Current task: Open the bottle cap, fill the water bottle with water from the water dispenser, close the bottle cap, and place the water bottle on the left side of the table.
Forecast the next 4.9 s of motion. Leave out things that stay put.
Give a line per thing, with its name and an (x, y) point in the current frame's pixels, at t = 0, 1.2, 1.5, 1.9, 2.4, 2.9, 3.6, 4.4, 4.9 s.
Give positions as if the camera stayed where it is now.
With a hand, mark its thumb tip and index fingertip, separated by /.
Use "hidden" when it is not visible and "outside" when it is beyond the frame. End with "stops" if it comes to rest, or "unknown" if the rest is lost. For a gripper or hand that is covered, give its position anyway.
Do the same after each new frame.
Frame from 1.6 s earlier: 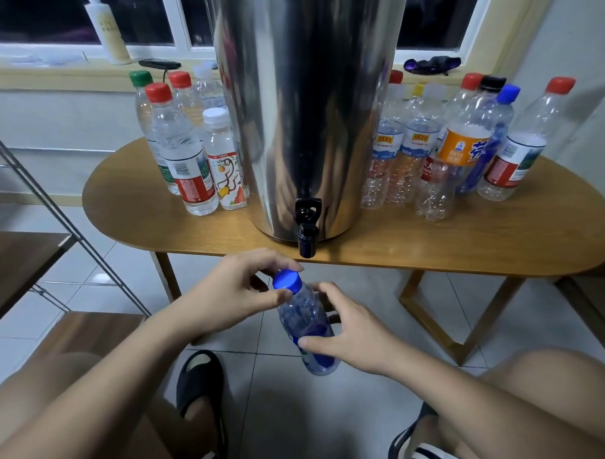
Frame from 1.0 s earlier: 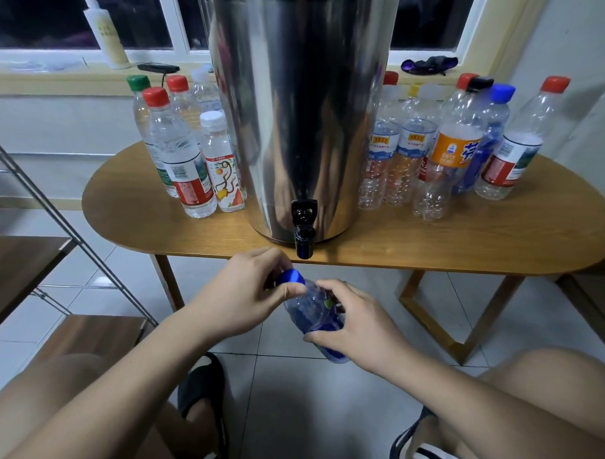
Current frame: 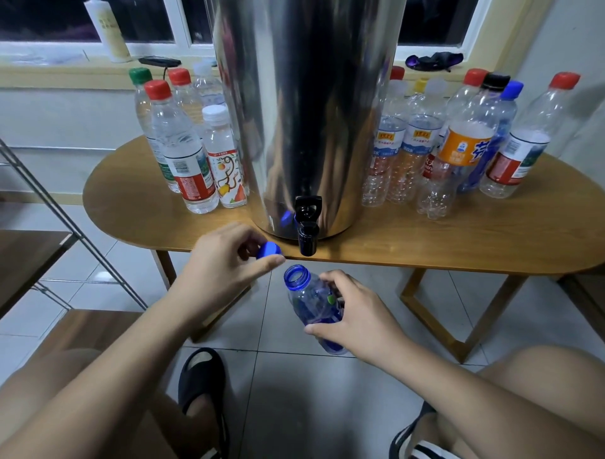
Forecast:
left hand: (282, 259)/(267, 251) (304, 248)/(293, 205) (305, 240)/(300, 200) (310, 239)/(302, 204) (308, 238)/(302, 208) (304, 241)/(303, 208) (308, 237)/(302, 211) (311, 237)/(302, 208) (309, 241)/(305, 210)
right hand: (304, 329)/(319, 278) (305, 319)/(322, 276) (300, 318)/(318, 275) stops

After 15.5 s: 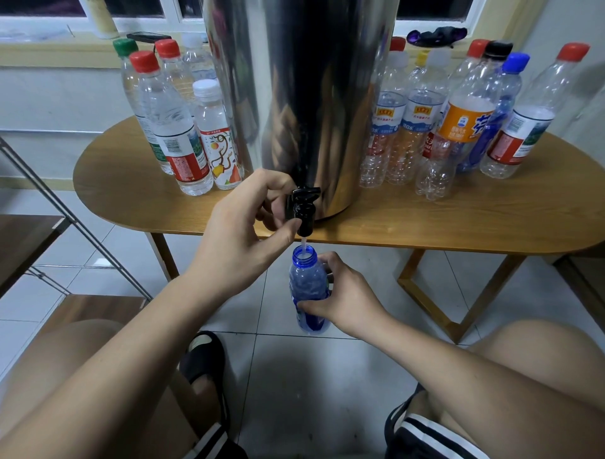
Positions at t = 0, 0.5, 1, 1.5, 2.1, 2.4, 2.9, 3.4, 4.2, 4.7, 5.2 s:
blue bottle cap: hidden hidden hidden hidden (240, 217) (240, 217) (240, 217) (240, 217) (240, 217) (240, 219) (288, 251)
left hand: (296, 223)/(288, 203) (295, 222)/(289, 200) (294, 223)/(288, 200) (294, 221)/(288, 199) (284, 218)/(284, 190) (263, 206)/(260, 195) (303, 199)/(303, 170) (299, 200)/(304, 188) (274, 184)/(277, 170) (249, 226)/(242, 210) (291, 261)/(289, 246)

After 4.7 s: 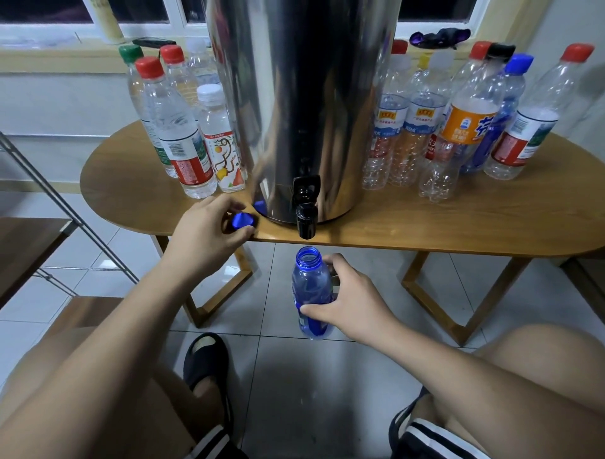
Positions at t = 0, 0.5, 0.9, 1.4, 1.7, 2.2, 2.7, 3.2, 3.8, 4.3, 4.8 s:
blue plastic bottle: (312, 292) (312, 301) (305, 311) (308, 310) (307, 310) (309, 311) (312, 308) (313, 307) (336, 288) (314, 283) (223, 198)
blue bottle cap: (243, 221) (291, 254) (290, 271) (289, 276) (288, 273) (292, 274) (298, 272) (308, 267) (344, 244) (325, 240) (203, 142)
left hand: (252, 229)/(246, 213) (294, 263)/(292, 248) (308, 286)/(293, 268) (307, 303)/(307, 253) (311, 288)/(283, 273) (309, 293)/(289, 273) (301, 280)/(308, 258) (297, 286)/(302, 251) (331, 330)/(320, 282) (318, 322)/(306, 277) (245, 237)/(218, 201)
right hand: (300, 309)/(315, 262) (301, 318)/(314, 271) (295, 328)/(302, 280) (297, 328)/(304, 281) (299, 330)/(304, 282) (298, 331)/(305, 283) (297, 328)/(311, 279) (300, 328)/(312, 274) (321, 312)/(339, 255) (315, 309)/(326, 255) (325, 293)/(331, 257)

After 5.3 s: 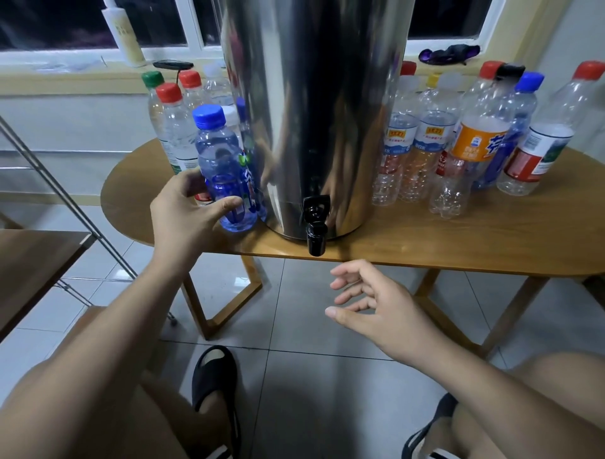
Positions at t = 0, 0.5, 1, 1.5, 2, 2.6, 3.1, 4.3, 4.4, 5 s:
clear bottle with red cap and red-white label: (547, 135) (547, 135) (547, 135) (547, 135) (548, 137) (553, 139) (524, 170) (325, 323) (331, 329) (343, 344)
left hand: (241, 198)/(215, 174) (244, 191)/(209, 173) (258, 240)/(241, 227) (296, 262)/(290, 254) (294, 264)/(291, 254) (293, 265)/(291, 254) (290, 265)/(290, 251) (315, 297)/(311, 281) (320, 303)/(316, 287) (317, 302)/(329, 283)
right hand: (329, 311)/(335, 277) (330, 303)/(336, 278) (381, 251)/(391, 234) (500, 191)/(529, 184) (499, 176)/(546, 163) (509, 175)/(546, 169) (472, 219)/(514, 197) (331, 345)/(345, 285) (328, 344)/(342, 284) (330, 350)/(339, 300)

